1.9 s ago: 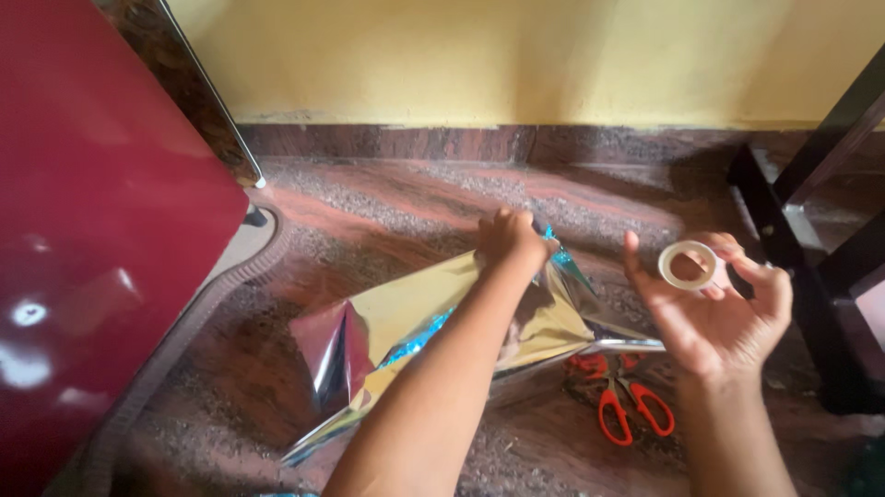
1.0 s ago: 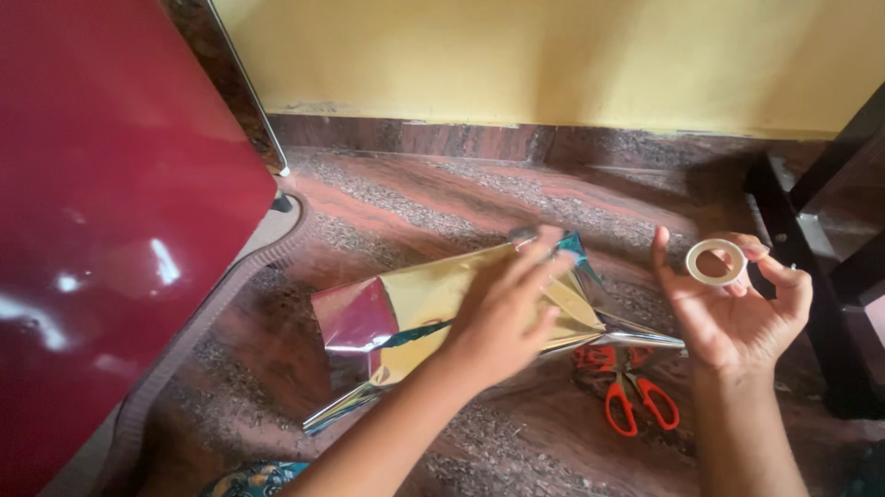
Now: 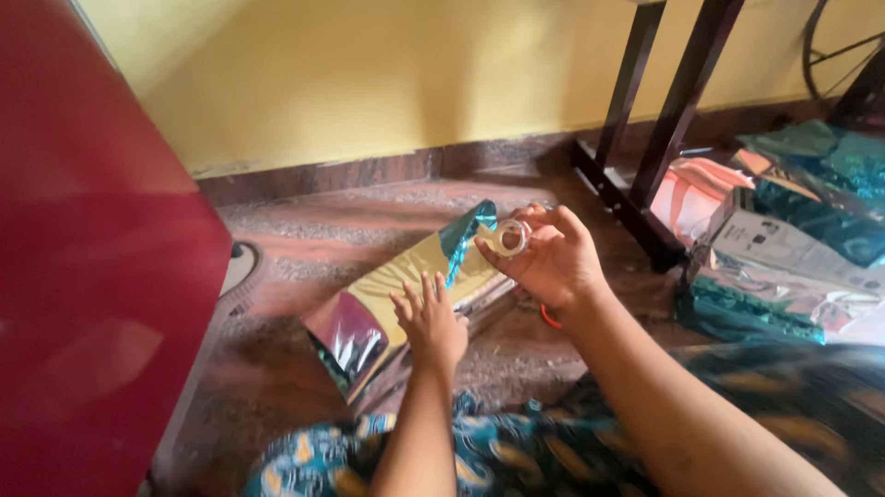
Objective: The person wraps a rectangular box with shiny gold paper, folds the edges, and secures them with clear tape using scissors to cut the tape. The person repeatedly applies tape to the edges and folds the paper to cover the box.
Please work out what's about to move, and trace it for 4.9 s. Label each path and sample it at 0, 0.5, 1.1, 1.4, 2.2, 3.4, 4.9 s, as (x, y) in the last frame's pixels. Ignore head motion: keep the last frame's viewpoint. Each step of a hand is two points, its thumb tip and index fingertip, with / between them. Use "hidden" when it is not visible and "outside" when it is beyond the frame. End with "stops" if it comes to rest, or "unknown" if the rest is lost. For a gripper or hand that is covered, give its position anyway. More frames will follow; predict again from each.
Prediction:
box wrapped in shiny gold paper: (415, 293) (460, 347) (457, 352) (460, 363) (484, 341) (465, 358) (465, 358)
small roll of clear tape: (510, 237) (539, 200) (677, 301) (665, 304) (644, 303) (518, 414) (475, 409)
left hand: (463, 322)/(436, 275) (501, 377)/(462, 327) (497, 259)/(469, 281) (504, 272)/(493, 287) (497, 340)/(463, 294) (517, 444)/(498, 371) (489, 427)/(466, 375)
right hand: (542, 212)/(536, 215) (585, 186)/(573, 190) (734, 289)/(717, 284) (709, 290)/(700, 285) (686, 288)/(675, 283) (532, 383)/(529, 369) (508, 397)/(513, 373)

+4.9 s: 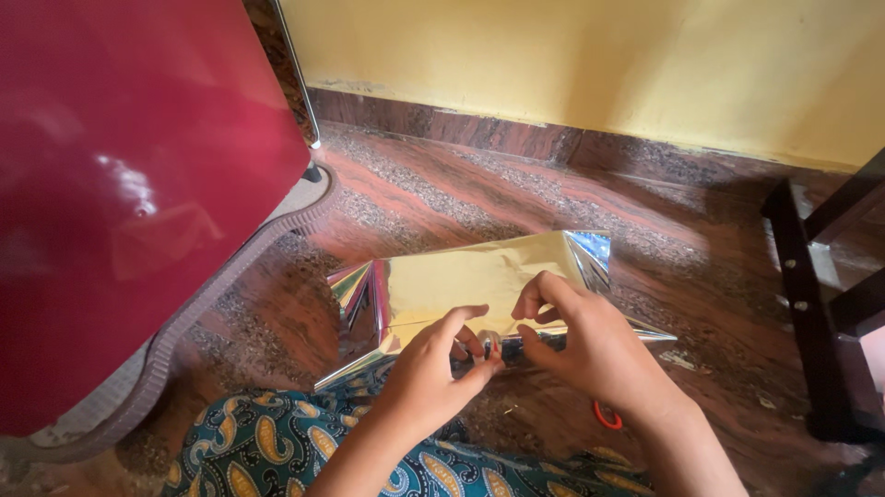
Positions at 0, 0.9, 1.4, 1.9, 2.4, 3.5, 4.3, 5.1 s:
small roll of clear tape: (488, 347) (507, 340) (495, 348) (484, 356) (472, 350) (474, 354) (490, 365) (492, 364)
orange-handled scissors: (604, 411) (604, 411) (604, 411) (604, 411) (668, 404) (587, 354) stops
left hand: (499, 365)/(484, 313) (511, 334)/(502, 317) (507, 345)/(503, 335) (479, 323)/(476, 297) (464, 312)/(465, 282) (460, 292)/(473, 271) (482, 296)/(498, 281) (484, 298)/(501, 281)
right hand: (523, 337)/(532, 313) (522, 343)/(525, 315) (537, 309)/(538, 282) (628, 381)/(647, 372) (627, 362)/(640, 344) (593, 386)/(564, 340) (592, 381)/(569, 341) (595, 383)/(571, 344)

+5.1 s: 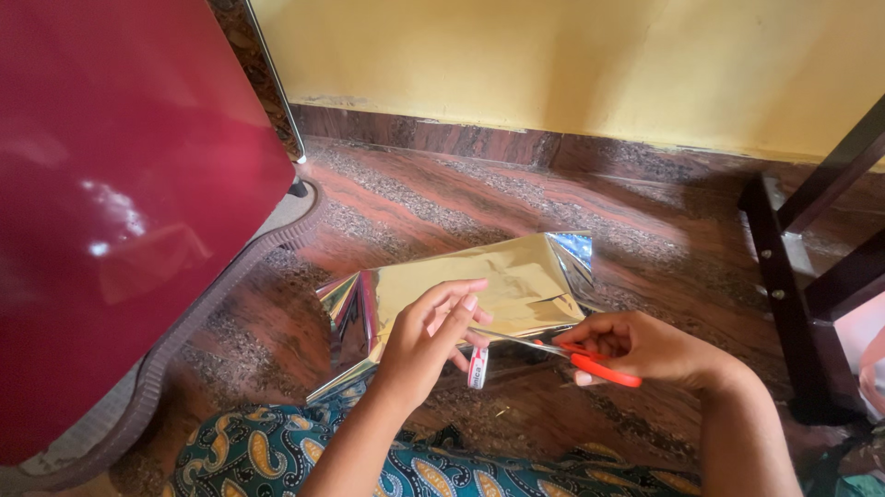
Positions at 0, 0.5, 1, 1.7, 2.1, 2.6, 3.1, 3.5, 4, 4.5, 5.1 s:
small roll of clear tape: (477, 366) (476, 368) (476, 368) (478, 369) (479, 370) (479, 377) (467, 383) (464, 393) (468, 410) hidden hidden
orange-handled scissors: (570, 355) (570, 356) (570, 356) (566, 355) (564, 356) (586, 363) (561, 420) (551, 419) stops
left hand: (467, 302)/(483, 284) (465, 302)/(482, 285) (466, 304)/(481, 286) (470, 307)/(486, 289) (470, 307)/(483, 291) (466, 304)/(482, 291) (449, 304)/(466, 288) (445, 308)/(458, 284) (476, 330)/(484, 303) (483, 339)/(477, 311) (538, 330)/(529, 293)
right hand: (581, 381)/(557, 343) (580, 382)/(555, 346) (578, 383)/(559, 345) (575, 384)/(554, 349) (569, 384)/(551, 350) (595, 394)/(574, 352) (580, 437)/(573, 411) (557, 411)/(558, 402) (501, 333)/(497, 323) (531, 312)/(526, 303) (585, 306)/(607, 267)

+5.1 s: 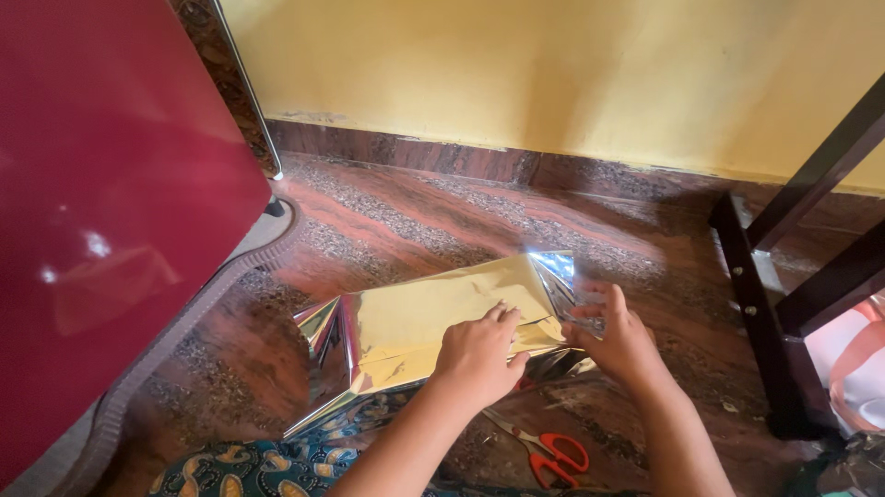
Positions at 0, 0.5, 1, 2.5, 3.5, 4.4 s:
left hand: (523, 355)/(513, 317) (523, 348)/(518, 337) (528, 349)/(522, 337) (543, 348)/(541, 333) (524, 282)/(530, 243) (404, 284)/(422, 242)
right hand: (568, 328)/(589, 289) (575, 316)/(591, 286) (570, 318)/(561, 304) (561, 325)/(553, 308) (586, 289)/(585, 277) (541, 441)/(554, 433)

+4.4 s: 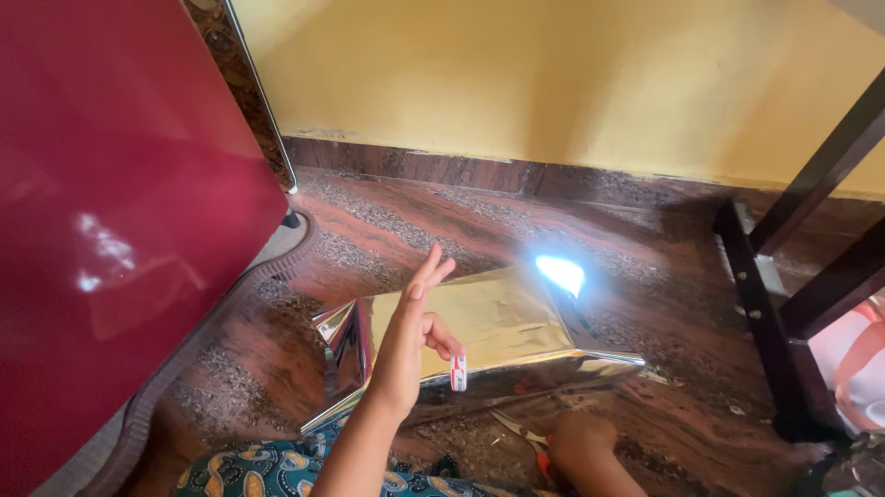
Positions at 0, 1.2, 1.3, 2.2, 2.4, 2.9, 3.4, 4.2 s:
small roll of clear tape: (458, 371) (443, 358) (446, 361) (473, 351) (479, 355) (479, 363) (485, 363) (488, 378)
orange-handled scissors: (536, 447) (554, 375) (554, 375) (501, 343) (495, 346) (490, 352) (501, 357) (510, 365)
left hand: (417, 289)/(433, 250) (400, 301)/(413, 266) (405, 304)/(417, 267) (455, 332)/(419, 266) (459, 333)/(424, 269) (424, 307)/(424, 258) (461, 340)/(478, 332) (468, 360)/(475, 337)
right hand: (552, 448)/(564, 441) (567, 404)/(544, 358) (567, 407)/(544, 359) (485, 370)/(496, 320) (481, 366)/(492, 330) (479, 372)/(479, 342) (492, 389)/(484, 344) (497, 400)/(497, 350)

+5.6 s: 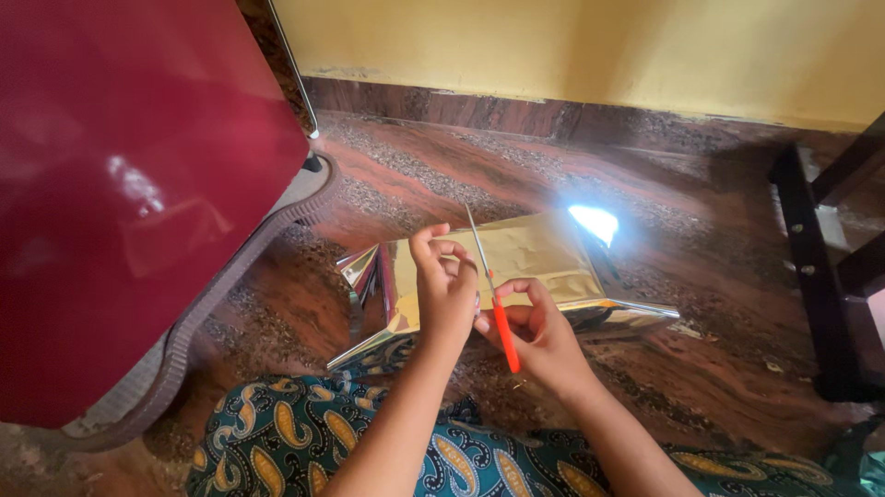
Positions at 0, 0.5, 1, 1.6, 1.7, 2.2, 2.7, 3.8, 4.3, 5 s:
orange-handled scissors: (498, 306) (496, 308) (557, 313) (556, 325) (556, 330) (543, 330) (543, 327) (550, 358) (532, 414) (534, 411)
left hand: (469, 259)/(445, 228) (468, 258)/(437, 219) (470, 259)/(447, 211) (479, 265)/(456, 214) (480, 264)/(459, 214) (484, 267)/(458, 210) (488, 268)/(461, 209) (478, 268)/(451, 214) (482, 269)/(471, 226) (493, 279)/(490, 234)
right hand: (481, 322)/(498, 293) (481, 324)/(497, 294) (555, 340)/(557, 305) (557, 357)/(556, 326) (558, 359)/(558, 328) (540, 352)/(545, 332) (538, 349)/(545, 333) (557, 400)/(551, 354) (536, 399)/(544, 398) (528, 303)/(548, 287)

